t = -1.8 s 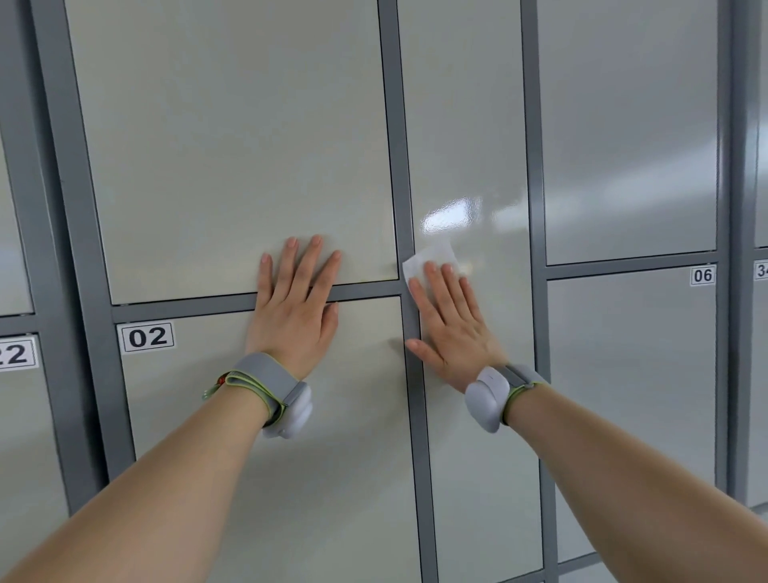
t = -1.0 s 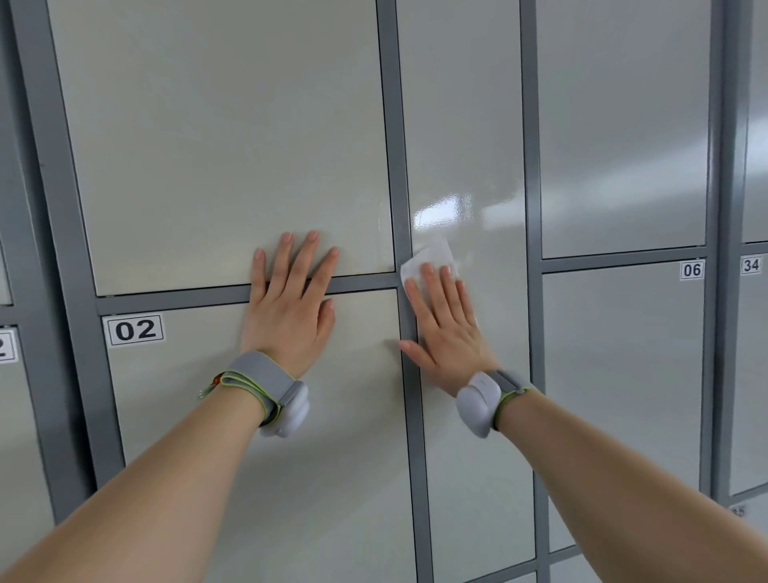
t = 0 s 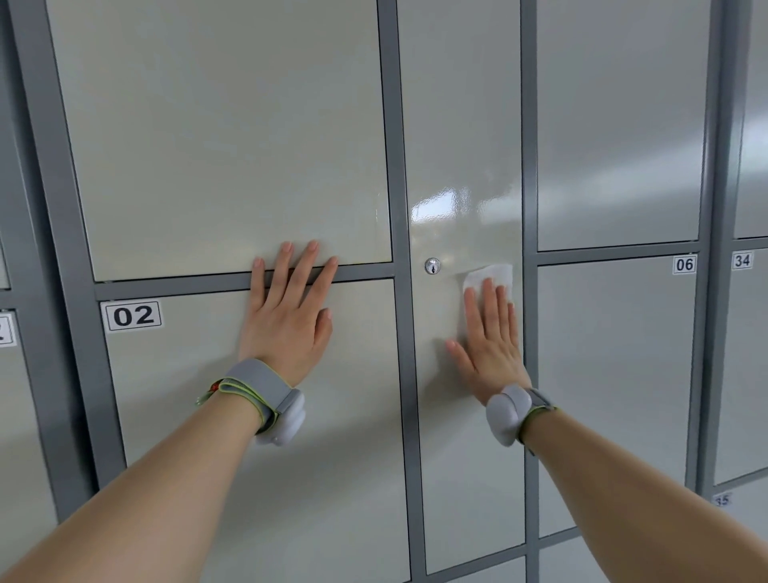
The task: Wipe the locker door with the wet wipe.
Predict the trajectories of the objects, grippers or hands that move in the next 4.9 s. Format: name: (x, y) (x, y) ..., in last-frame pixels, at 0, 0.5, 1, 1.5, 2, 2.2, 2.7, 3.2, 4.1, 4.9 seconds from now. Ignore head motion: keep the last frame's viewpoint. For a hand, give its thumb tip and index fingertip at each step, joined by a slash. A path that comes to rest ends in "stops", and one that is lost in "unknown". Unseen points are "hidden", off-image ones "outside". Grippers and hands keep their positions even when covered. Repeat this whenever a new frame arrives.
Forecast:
white wet wipe: (488, 282) (484, 261) (507, 293) (434, 305) (507, 302) (469, 288) (468, 342) (444, 304) (462, 316) (490, 330)
left hand: (322, 305)/(327, 257) (322, 313)/(327, 263) (322, 324)/(327, 274) (322, 329)/(327, 280) (323, 347)/(328, 299) (323, 350)/(328, 302) (323, 355)/(330, 306) (325, 353)/(330, 306) (329, 358)/(331, 307) (330, 364)/(338, 319)
right hand: (446, 330)/(469, 287) (431, 308)/(463, 265) (456, 335)/(488, 295) (400, 366)/(416, 316) (453, 341)/(488, 301) (415, 331)/(450, 288) (425, 394)/(450, 344) (392, 354)/(423, 307) (413, 360)/(441, 317) (440, 345)/(475, 319)

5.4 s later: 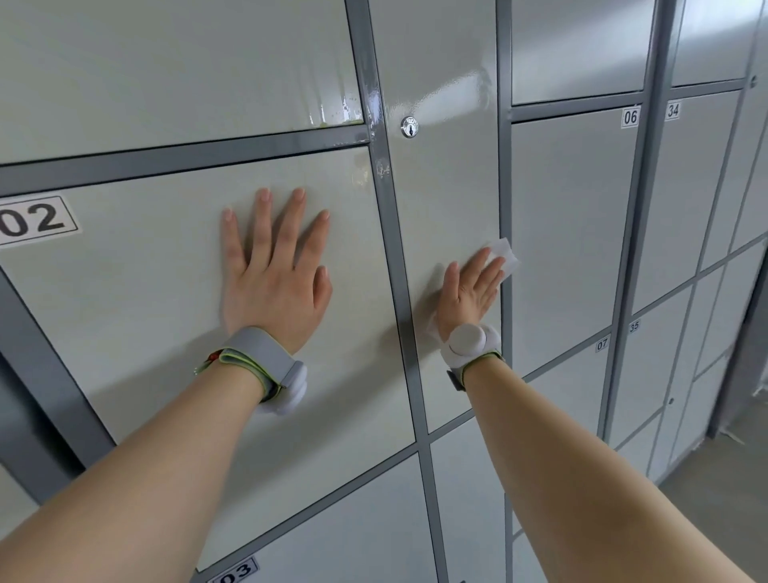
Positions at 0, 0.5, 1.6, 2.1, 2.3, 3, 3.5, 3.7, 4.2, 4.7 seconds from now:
white wet wipe: (496, 261) (462, 246) (473, 312) (433, 289) (449, 313) (436, 338) (439, 314) (459, 345) (473, 295) (502, 332)
left hand: (314, 259)/(314, 205) (312, 259)/(315, 206) (312, 261)/(316, 211) (312, 262)/(316, 212) (313, 265)/(316, 214) (319, 284)/(319, 221) stops
right hand: (451, 259)/(486, 247) (410, 275)/(442, 241) (422, 327)/(463, 300) (387, 336)/(414, 288) (400, 351)/(432, 307) (386, 378)/(420, 332) (393, 344)/(428, 305) (411, 367)/(447, 332) (429, 312)/(461, 285) (458, 325)/(492, 315)

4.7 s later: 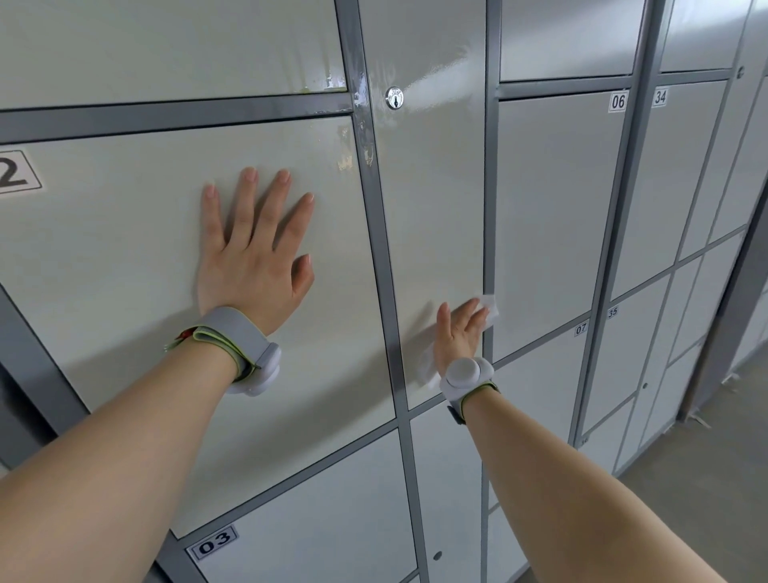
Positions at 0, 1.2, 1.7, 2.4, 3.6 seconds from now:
white wet wipe: (482, 311) (473, 303) (461, 324) (451, 370) (410, 347)
left hand: (300, 250)/(300, 189) (296, 246)/(298, 187) (294, 246)/(297, 188) (295, 250)/(298, 193) (302, 263)/(308, 217)
right hand: (439, 303)/(473, 296) (429, 312)/(463, 293) (414, 321)/(448, 307) (414, 347)/(444, 352) (363, 363)/(396, 330)

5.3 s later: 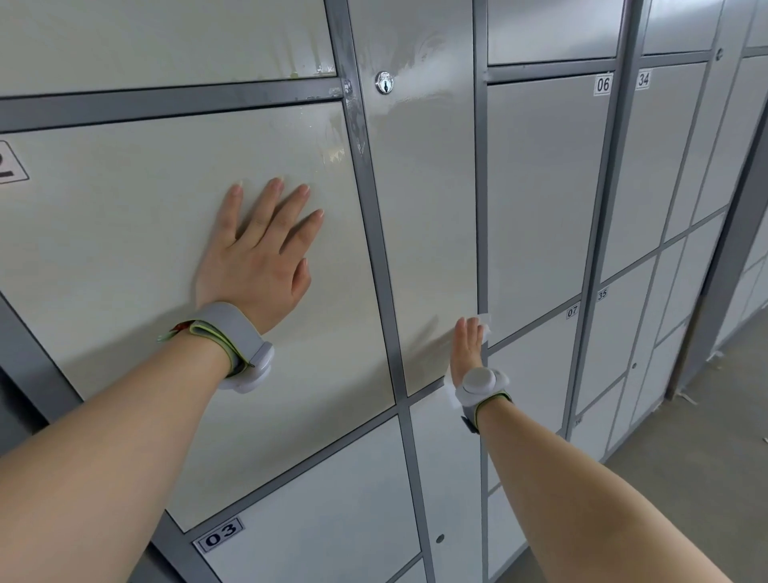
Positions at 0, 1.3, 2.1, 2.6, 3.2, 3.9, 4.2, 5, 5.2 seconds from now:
white wet wipe: (478, 328) (383, 417) (356, 130) outside outside outside outside outside outside
left hand: (300, 250)/(310, 204) (258, 267)/(266, 216) (141, 132)/(139, 61) outside outside outside unknown
right hand: (456, 320)/(473, 316) (373, 345)/(390, 349) (317, 150)/(332, 136) (360, 76)/(309, 12) outside outside outside outside outside

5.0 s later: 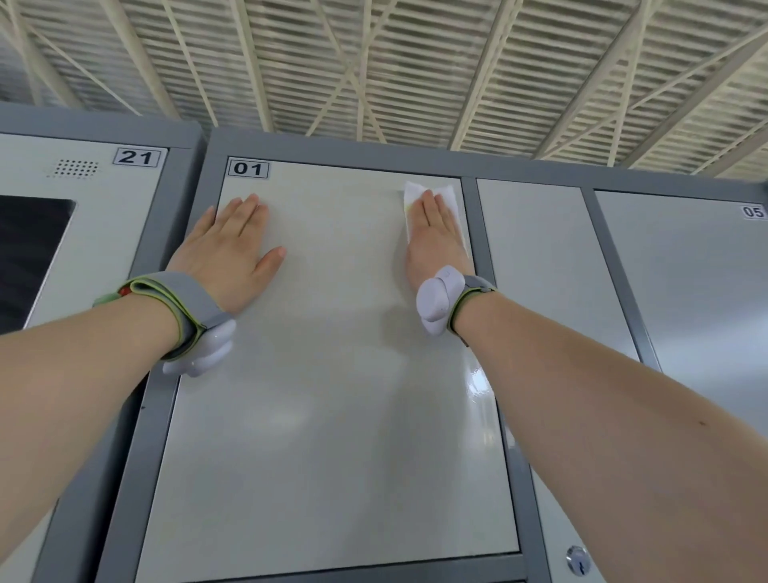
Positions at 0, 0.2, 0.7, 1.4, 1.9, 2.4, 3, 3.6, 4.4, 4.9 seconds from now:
white wet wipe: (431, 198) (411, 212) (408, 192) (390, 192) (381, 183) (398, 187) (347, 197) (313, 191) (282, 192) (274, 175)
left hand: (276, 246)/(259, 201) (280, 253)/(259, 204) (281, 250)/(260, 207) (281, 250)/(262, 204) (239, 247)/(230, 200) (200, 249)/(191, 202) (204, 243)/(190, 197) (196, 237)/(162, 189) (163, 232)/(158, 191) (141, 243)/(160, 197)
right hand: (435, 241)/(422, 190) (427, 248)/(407, 204) (417, 226)/(396, 188) (398, 222)/(380, 190) (385, 220)/(371, 178) (391, 219)/(387, 192) (353, 231)/(339, 196) (324, 222)/(305, 192) (299, 221)/(270, 194) (289, 215)/(258, 177)

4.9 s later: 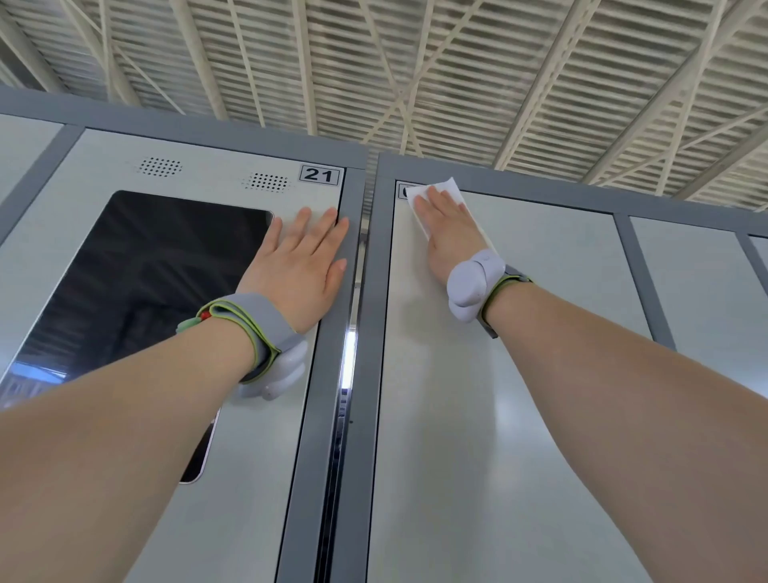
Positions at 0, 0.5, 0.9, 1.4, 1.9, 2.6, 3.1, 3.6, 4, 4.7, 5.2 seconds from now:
white wet wipe: (434, 198) (441, 194) (401, 205) (397, 195) (409, 225) (403, 254) (398, 266) (407, 248) (430, 250) (471, 248) (459, 271)
left hand: (344, 258)/(341, 214) (333, 253)/(310, 200) (327, 255)/(306, 204) (319, 255)/(304, 208) (317, 261)/(303, 211) (314, 258)/(301, 208) (313, 261)/(300, 214) (336, 270)/(300, 218) (332, 274)/(303, 216) (333, 271)/(323, 224) (341, 269)/(322, 224)
right hand: (446, 238)/(414, 200) (447, 230)/(424, 188) (420, 234)/(384, 203) (410, 229)/(378, 194) (420, 248)/(391, 225) (425, 285)/(387, 255) (424, 303)/(379, 273) (427, 281)/(387, 243) (448, 284)/(411, 247) (485, 281)/(452, 242) (480, 308)/(441, 269)

